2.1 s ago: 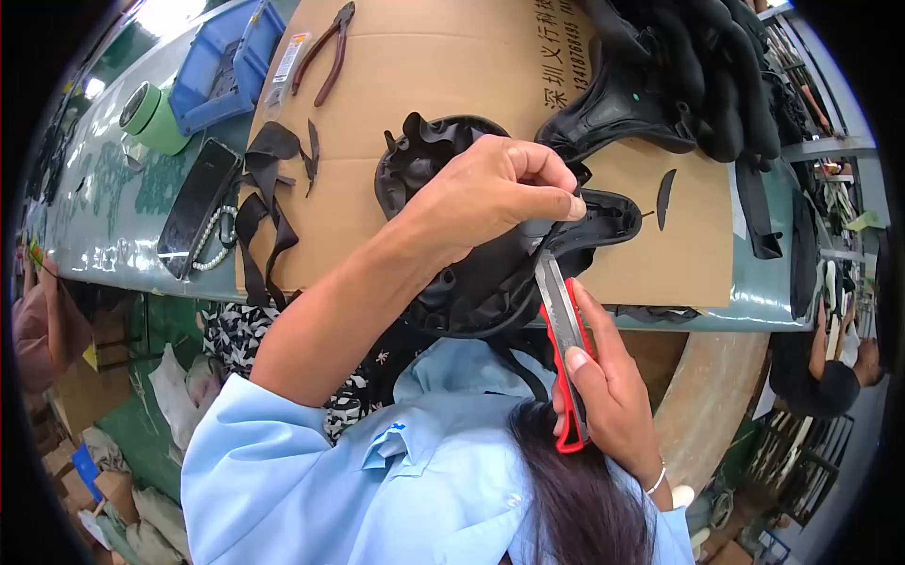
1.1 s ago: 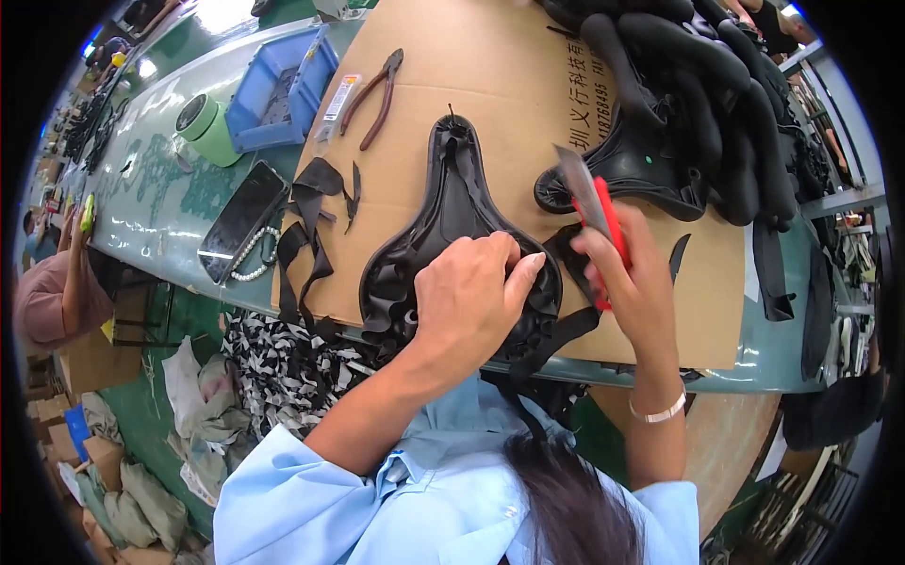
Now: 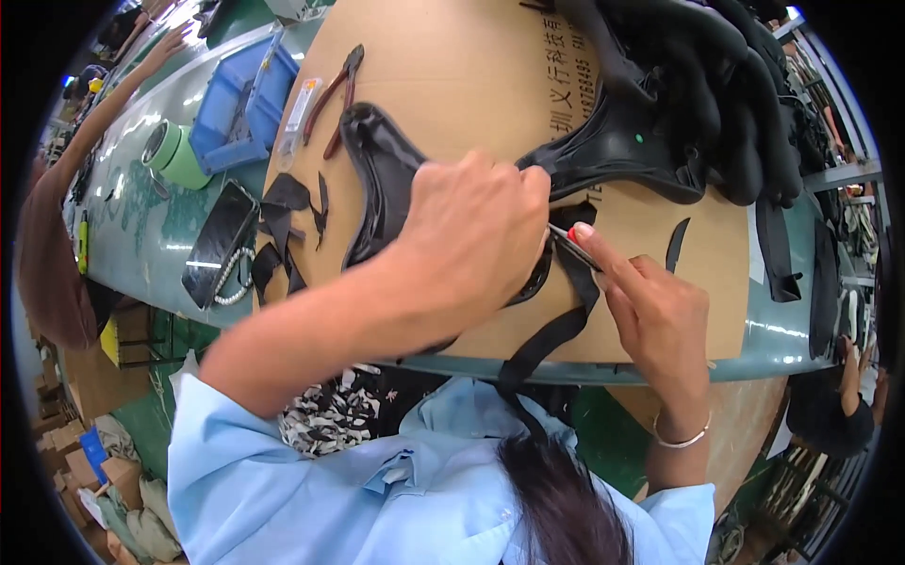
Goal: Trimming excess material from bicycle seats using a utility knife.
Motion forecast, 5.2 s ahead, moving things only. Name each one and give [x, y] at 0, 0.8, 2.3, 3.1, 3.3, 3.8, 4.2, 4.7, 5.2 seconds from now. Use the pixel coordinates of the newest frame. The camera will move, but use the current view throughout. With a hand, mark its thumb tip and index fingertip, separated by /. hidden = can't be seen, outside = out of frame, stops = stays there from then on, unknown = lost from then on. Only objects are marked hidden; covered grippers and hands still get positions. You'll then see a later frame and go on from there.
red utility knife: [583, 251] [556, 356] [614, 283] [567, 287] [560, 282] [581, 340] [591, 323] [586, 378] [625, 358]
black bicycle seat: [417, 226] [504, 278] [496, 387] [466, 353] [462, 349] [431, 336] [458, 377] [408, 375] [488, 331]
tangled black trim strip: hidden [371, 82] [456, 281] [550, 431] [534, 451] [189, 256] [498, 305] [373, 145] [444, 179]
left hand: [527, 230]/[506, 204] [468, 118]/[512, 157] [424, 263]/[501, 297] [536, 454]/[499, 429] [535, 461]/[487, 427] [97, 226]/[147, 274] [514, 320]/[495, 299] [314, 65]/[338, 130] [446, 200]/[437, 167]
right hand: [619, 281]/[593, 225] [553, 381]/[576, 322] [633, 303]/[602, 265] [604, 293]/[558, 258] [596, 286]/[547, 259] [607, 372]/[589, 312] [603, 354]/[582, 289] [580, 413]/[593, 357] [619, 381]/[650, 330]

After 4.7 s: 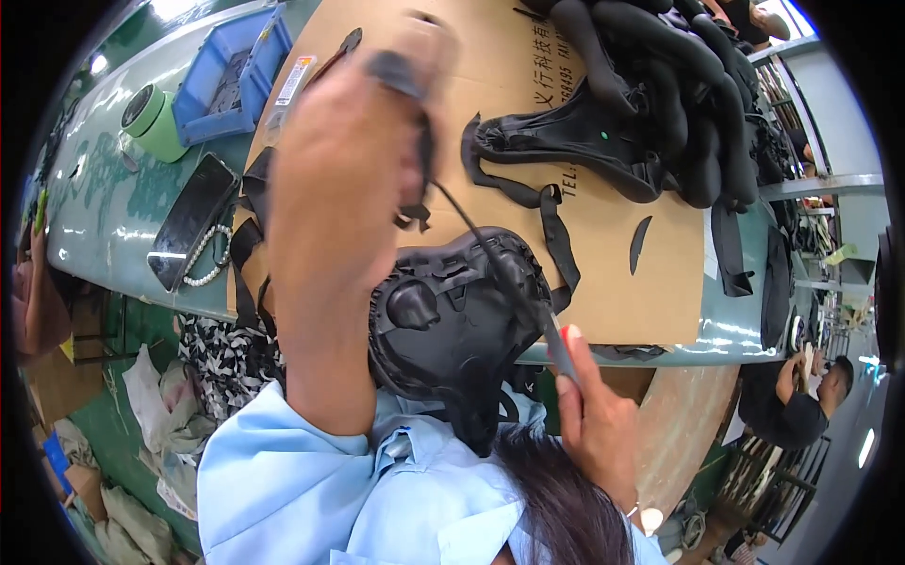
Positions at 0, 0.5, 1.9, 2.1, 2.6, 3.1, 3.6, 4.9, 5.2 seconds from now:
red utility knife: [561, 356] [596, 337] [721, 282] [698, 276] [408, 253] [348, 297] [379, 312] [376, 341] [356, 336]
black bicycle seat: [452, 332] [481, 309] outside outside stops
red-handled cutting pliers: [339, 54] [339, 54] [339, 54] [339, 54] [339, 54] [327, 84] [437, 277] [446, 358] [360, 243]
tangled black trim strip: [413, 120] [445, 164] [392, 84] outside stops
left hand: [377, 34]/[380, 101] [444, 185]/[441, 153] outside [422, 19]/[409, 12] [432, 272]/[447, 261] [358, 306]/[384, 304] [397, 353]/[391, 304] [394, 382]/[383, 344] [360, 364]/[376, 316]
right hand: [557, 390]/[568, 335] [592, 358]/[618, 311] [712, 272]/[735, 250] [678, 266]/[702, 245] [435, 205]/[412, 183] [359, 130]/[382, 102] [470, 299]/[474, 292] [465, 391]/[470, 376] [394, 278]/[404, 267]

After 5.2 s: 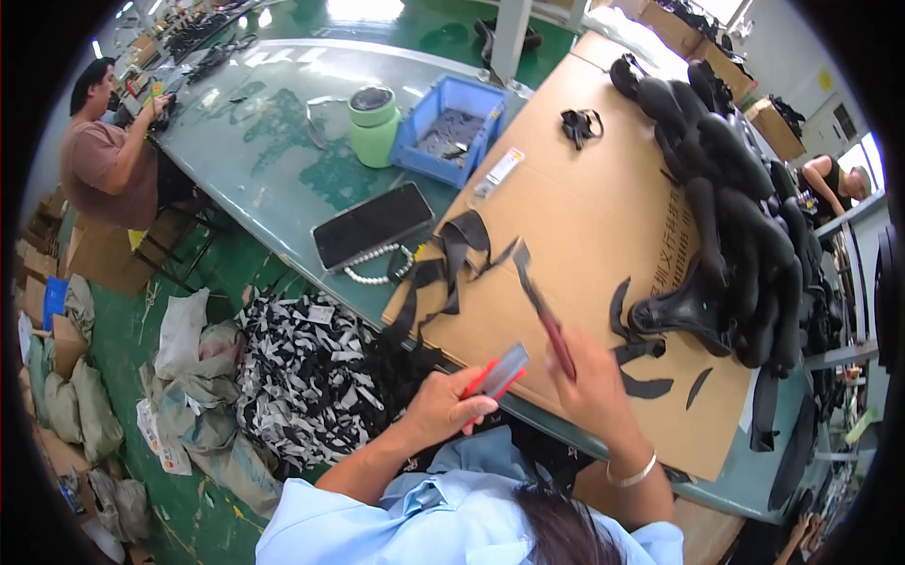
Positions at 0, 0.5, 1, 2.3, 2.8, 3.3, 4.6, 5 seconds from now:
red utility knife: [492, 383] [482, 365] [692, 407] [670, 437] [663, 400] [656, 423] [624, 512] [648, 501]
black bicycle seat: [689, 311] [689, 311] [707, 316] [630, 361] [624, 359] [625, 366] [647, 372] [631, 380]
red-handled cutting pliers: [547, 318] [561, 193] [567, 213] stops
left hand: [500, 402]/[504, 376] [479, 370]/[493, 345] [689, 309]/[674, 294] [647, 398]/[638, 396] [642, 404]/[636, 398] [636, 404]/[628, 403] [658, 385]/[654, 385] [607, 430]/[613, 418]
right hand: [548, 352]/[555, 348] [542, 211]/[561, 198] [677, 407]/[666, 398] [652, 455]/[690, 422] [643, 416]/[668, 397] [647, 456]/[672, 417] [625, 529]/[634, 498] [636, 511]/[652, 492]

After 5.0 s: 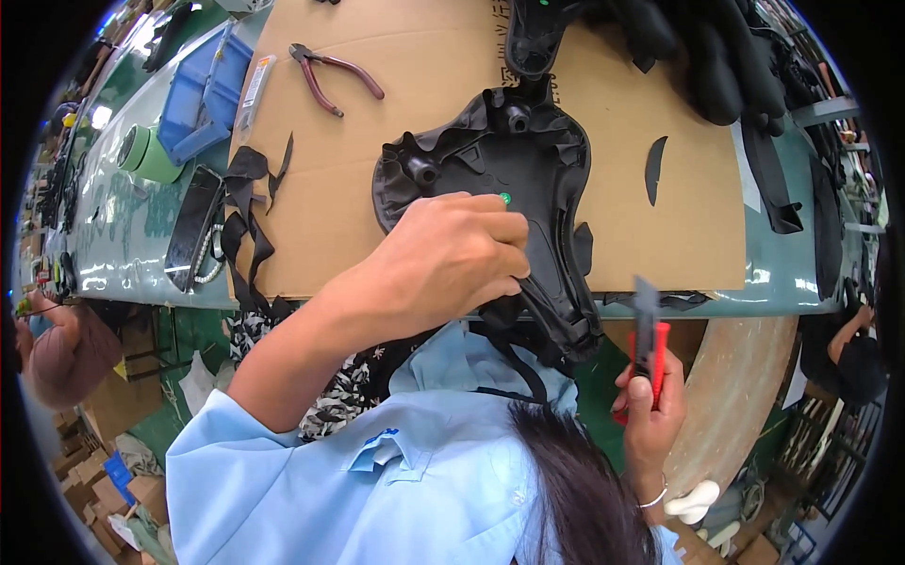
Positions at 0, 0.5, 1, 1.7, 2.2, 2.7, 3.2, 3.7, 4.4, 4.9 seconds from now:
red utility knife: [646, 356] [604, 345] [601, 340] [616, 206] [610, 182] [604, 273] [608, 186] [591, 230] [617, 225] [585, 300]
black bicycle seat: [502, 205] [497, 204] [506, 190] [491, 195] [441, 197] [443, 199] [445, 156] [496, 105] [472, 152] [489, 141]
left hand: [512, 289]/[514, 269] [523, 266]/[513, 253] [565, 226]/[562, 219] [399, 104]/[409, 108] [541, 211]/[503, 227] [500, 203]/[496, 225] [548, 156]/[531, 137] [623, 0]/[616, 25] [549, 178]/[516, 161] [487, 66]/[477, 100]
right hand: [632, 377]/[649, 339] [620, 380]/[593, 332] [621, 327]/[614, 281] [577, 220]/[587, 190] [607, 204]/[614, 148] [603, 313]/[586, 242] [616, 217]/[603, 150] [583, 245]/[612, 191] [611, 241]/[627, 188] [578, 330]/[599, 265]

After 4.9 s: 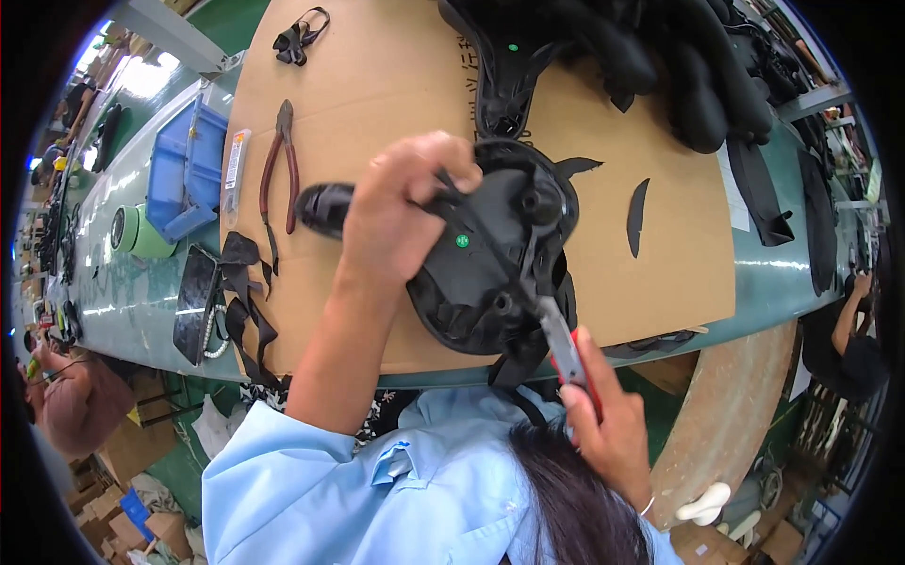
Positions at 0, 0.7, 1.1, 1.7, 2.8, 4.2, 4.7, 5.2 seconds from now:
red utility knife: [568, 364] [589, 262] [578, 314] [575, 284] [606, 316] [628, 278] [554, 327] [613, 277]
black bicycle seat: [464, 243] [488, 366] [480, 365] [481, 375] [483, 344] [196, 0] [196, 0] hidden
black bicycle seat: hidden hidden hidden hidden hidden outside outside [434, 240]
long black trim strip: [474, 226] [458, 223] [447, 222] [355, 273] [421, 199] [296, 156] stops
left hand: [455, 162]/[449, 198] [494, 335]/[478, 329] [441, 94]/[440, 115] [480, 283]/[452, 305] [354, 216]/[326, 197] outside outside/[287, 24] [365, 175]/[382, 148]
right hand: [563, 392]/[581, 331] [603, 280]/[565, 240] [602, 342]/[584, 275] [610, 303]/[558, 257] [550, 360]/[624, 287] [598, 293]/[611, 263] [541, 353]/[543, 312] [592, 293]/[604, 269]

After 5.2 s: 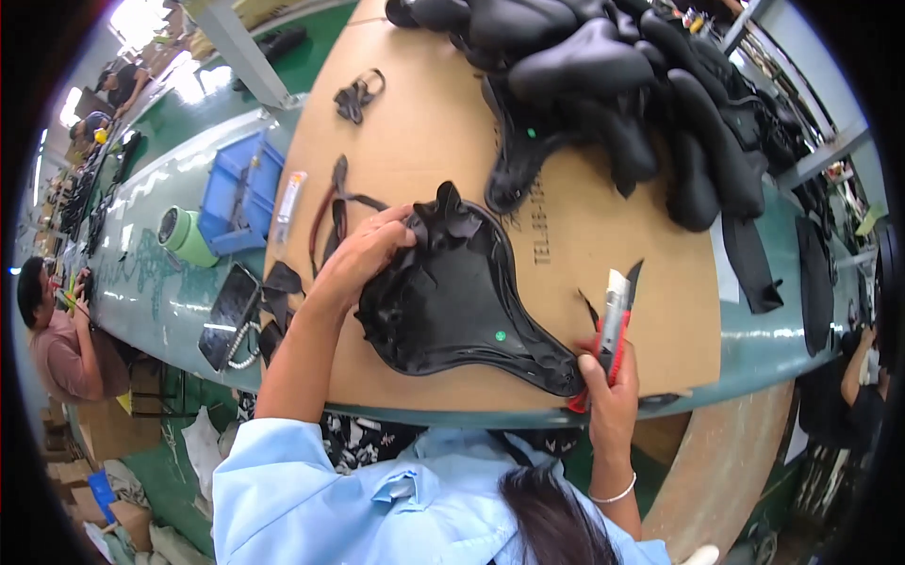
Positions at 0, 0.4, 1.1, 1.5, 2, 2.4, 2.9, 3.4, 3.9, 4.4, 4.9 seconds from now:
red utility knife: [608, 342] [533, 313] [590, 336] [561, 367] [621, 437] [577, 399] [617, 402] [528, 440] [561, 337] [608, 356] [584, 407]
black bicycle seat: [460, 297] [453, 295] [459, 304] [458, 304] [458, 317] [466, 307] [479, 315] [482, 324] [478, 338] stops
left hand: [408, 233]/[424, 211] [508, 320]/[502, 319] [511, 335]/[496, 340] [511, 347]/[497, 349] [499, 365]/[497, 356] [501, 355]/[495, 348] [527, 359]/[522, 350] [548, 328]/[544, 322] [434, 268]/[433, 258] [548, 357]/[526, 362] [519, 341]/[519, 356]
right hand: [588, 355]/[601, 335] [530, 339]/[545, 304] [573, 358]/[589, 311] [578, 392]/[567, 347] [609, 450]/[627, 408] [588, 414]/[553, 389] [614, 421]/[624, 366] [528, 446]/[541, 392] [537, 355]/[553, 325] [604, 374]/[614, 329] [584, 440]/[592, 392]

